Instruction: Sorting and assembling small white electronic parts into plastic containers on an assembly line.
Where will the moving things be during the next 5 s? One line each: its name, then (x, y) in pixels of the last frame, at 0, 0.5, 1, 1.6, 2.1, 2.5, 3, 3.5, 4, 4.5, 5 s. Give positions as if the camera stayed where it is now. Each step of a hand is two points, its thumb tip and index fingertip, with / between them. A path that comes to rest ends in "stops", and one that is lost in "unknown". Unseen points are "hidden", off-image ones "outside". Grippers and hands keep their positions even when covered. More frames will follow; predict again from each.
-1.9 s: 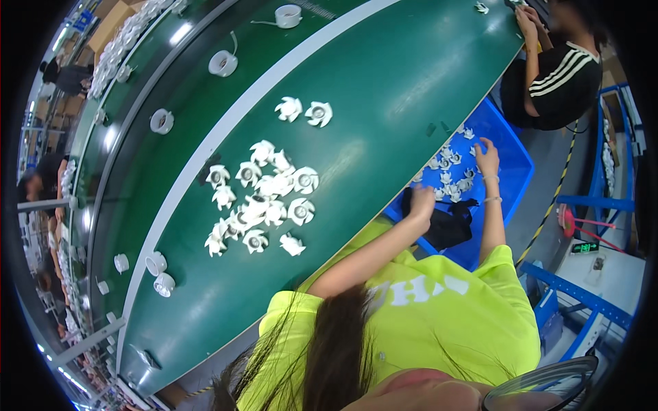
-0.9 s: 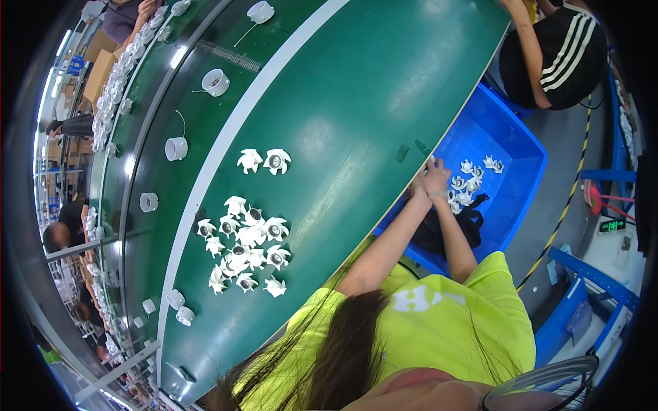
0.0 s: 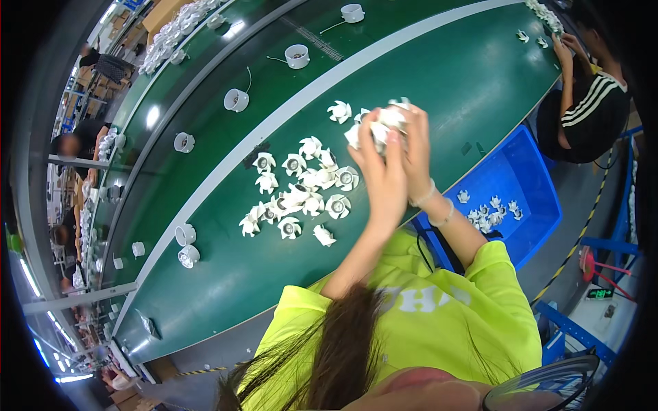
bunch of white fan impellers: (382, 125) (363, 121) (363, 121) (363, 121) (363, 121) (363, 121) hidden hidden hidden hidden hidden
bunch of white fan impellers: (489, 215) (489, 215) (489, 215) (470, 200) (502, 200) (417, 124) (370, 114) hidden hidden hidden hidden
white round fan housing: (184, 142) (184, 142) (184, 142) (184, 142) (184, 142) (184, 142) (184, 142) (151, 194) (160, 177) (170, 197) (171, 260)
white round fan housing: (236, 100) (236, 100) (236, 100) (236, 100) (236, 100) (236, 100) (236, 100) (236, 100) (153, 193) (175, 221) (174, 280)
white round fan housing: (297, 57) (297, 57) (297, 57) (297, 57) (297, 57) (297, 57) (297, 57) (297, 57) (297, 57) (143, 228) hidden
white round fan housing: (353, 13) (353, 13) (353, 13) (353, 13) (353, 13) (353, 13) (353, 13) (353, 13) (353, 13) (202, 173) (224, 244)
white round fan housing: hidden hidden (342, 9) (342, 9) (342, 9) (342, 9) (342, 9) (342, 9) (291, 34) (193, 167) hidden
left hand: (397, 140)/(376, 114) (407, 144)/(393, 118) (463, 199)/(445, 203) (463, 200)/(450, 199) (497, 200)/(490, 193) (434, 149)/(400, 118) (263, 187)/(235, 156) (157, 188)/(144, 180) (172, 169)/(162, 156) (188, 195)/(181, 180) (176, 260)/(167, 245)
right hand: (384, 138)/(387, 114) (490, 115)/(494, 101) (509, 203)/(515, 201) (463, 206)/(473, 199) (494, 203)/(505, 192) (408, 147)/(420, 128) (371, 131)/(362, 103) (364, 94)/(361, 72) (268, 31)/(269, 30) (174, 178)/(176, 178) (184, 251)/(174, 237)

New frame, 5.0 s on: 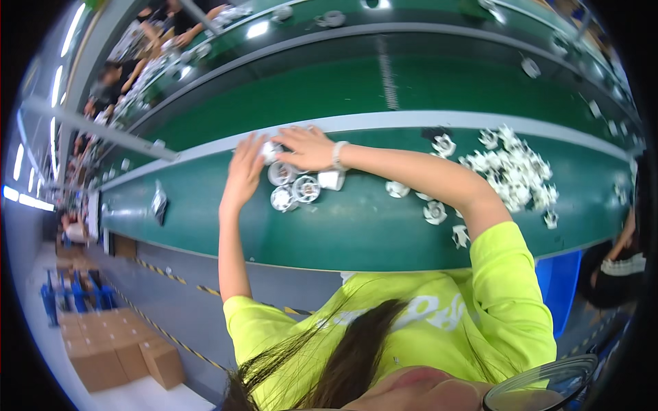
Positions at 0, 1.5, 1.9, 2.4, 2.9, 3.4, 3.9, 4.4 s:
white round fan housing: (282, 173) (308, 160) stops
white fan impeller: hidden hidden hidden (437, 162) (393, 196) (400, 205) hidden hidden
white fan impeller: hidden hidden hidden hidden (453, 154) (421, 147) stops
left hand: (263, 157)/(265, 137) (502, 318)/(522, 305) (492, 251)/(506, 233) (420, 206)/(433, 185) (399, 182)/(402, 165) (396, 213)/(405, 197) (423, 195)/(430, 179) (436, 213)/(440, 195)
right hand: (279, 155)/(274, 136) (515, 270)/(522, 268) (543, 235)/(554, 224) (507, 183)/(507, 163) (453, 162)/(442, 150) (433, 164)/(430, 151) (455, 196)/(453, 182) (458, 195)/(455, 188)

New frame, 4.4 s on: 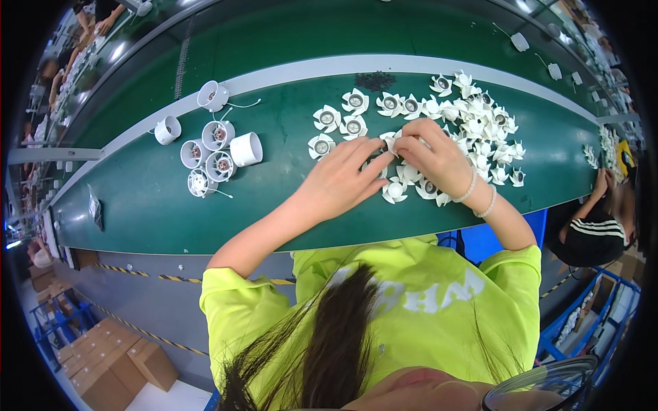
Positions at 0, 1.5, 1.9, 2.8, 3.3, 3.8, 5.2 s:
left hand: (381, 177)/(384, 156) (384, 190)/(393, 178) (411, 128)/(427, 121) (419, 112)/(429, 102) (440, 104)/(451, 95) (438, 102)/(450, 96) (435, 78)/(441, 75)
right hand: (407, 153)/(402, 146) (432, 154)/(432, 139) (441, 199)/(443, 188) (458, 156)/(463, 140) (455, 128)/(458, 118) (462, 136)/(467, 126) (467, 127)/(469, 118)

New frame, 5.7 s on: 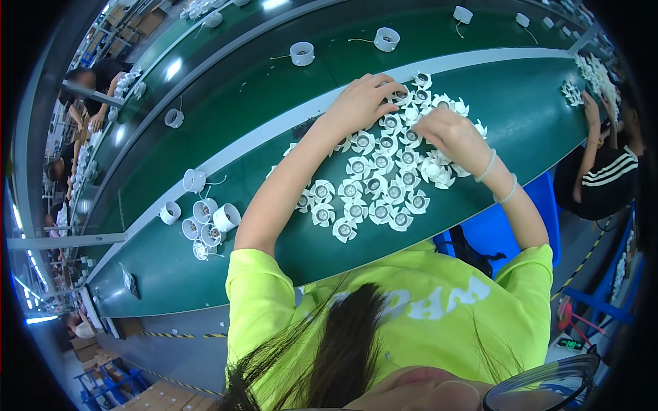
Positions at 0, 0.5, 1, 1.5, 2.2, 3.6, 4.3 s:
white round fan housing: (174, 118) (174, 118) (163, 128) (158, 130) (168, 144) hidden hidden
white round fan housing: (302, 53) (302, 53) (302, 53) (302, 53) (166, 165) hidden hidden
white round fan housing: (387, 39) (387, 39) (387, 39) (387, 39) (185, 149) hidden hidden
white round fan housing: (463, 14) (463, 14) (463, 14) (441, 16) (209, 128) hidden hidden
left hand: (395, 106)/(402, 94) (203, 104)/(196, 92) (186, 131)/(184, 124) (177, 130)/(163, 118) (209, 103)/(218, 108) (369, 186)/(391, 163) (385, 206)/(405, 180)
right hand: (425, 137)/(420, 130) (426, 121)/(422, 112) (422, 113)/(419, 102) (433, 8)/(440, 2) (210, 121)/(219, 113) (450, 184)/(442, 156) (444, 209)/(440, 194)

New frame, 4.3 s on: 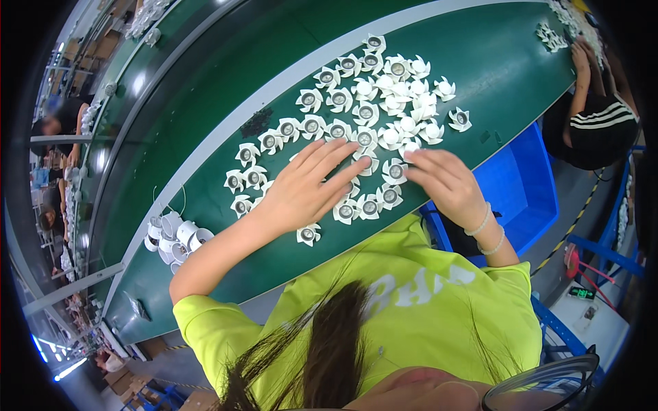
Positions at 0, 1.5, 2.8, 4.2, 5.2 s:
white fan impeller: (444, 88) (444, 88) (444, 88) (425, 87) (441, 88)
left hand: (348, 190)/(364, 159) (396, 140)/(403, 125) (363, 100)/(358, 83) (376, 109)/(380, 97) (399, 61)/(394, 53)
right hand: (415, 181)/(406, 167) (431, 133)/(431, 119) (427, 117)/(430, 103) (421, 103)/(421, 93) (442, 88)/(445, 78)

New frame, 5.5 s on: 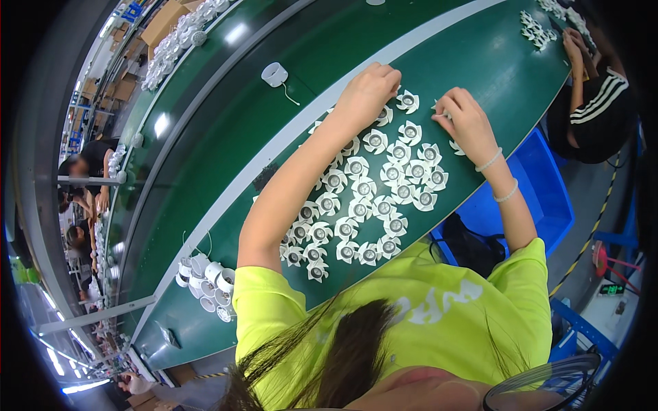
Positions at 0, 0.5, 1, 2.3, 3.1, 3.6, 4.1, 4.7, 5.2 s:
white round fan housing: (273, 74) (273, 74) (273, 74) (273, 74) (273, 74) (273, 74) (273, 74) (233, 113) (256, 194)
cluster of white fan housings: (209, 285) (209, 285) (209, 285) (209, 285) (209, 285) (209, 285) (209, 285) (199, 282) (190, 286)
left hand: (395, 92)/(390, 90) (379, 114)/(383, 90) (349, 170)/(350, 132) (329, 201)/(331, 167) (322, 262)/(334, 230) (329, 291)/(347, 273) (321, 290)/(328, 264) (240, 261)/(222, 247) (224, 275)/(208, 261)
right hand: (439, 117)/(440, 108) (412, 147)/(403, 114) (388, 198)/(376, 155) (369, 244)/(346, 206) (358, 204)/(336, 168) (366, 178)/(351, 146) (364, 125)/(347, 101) (210, 166)/(188, 174) (217, 244)/(195, 243)

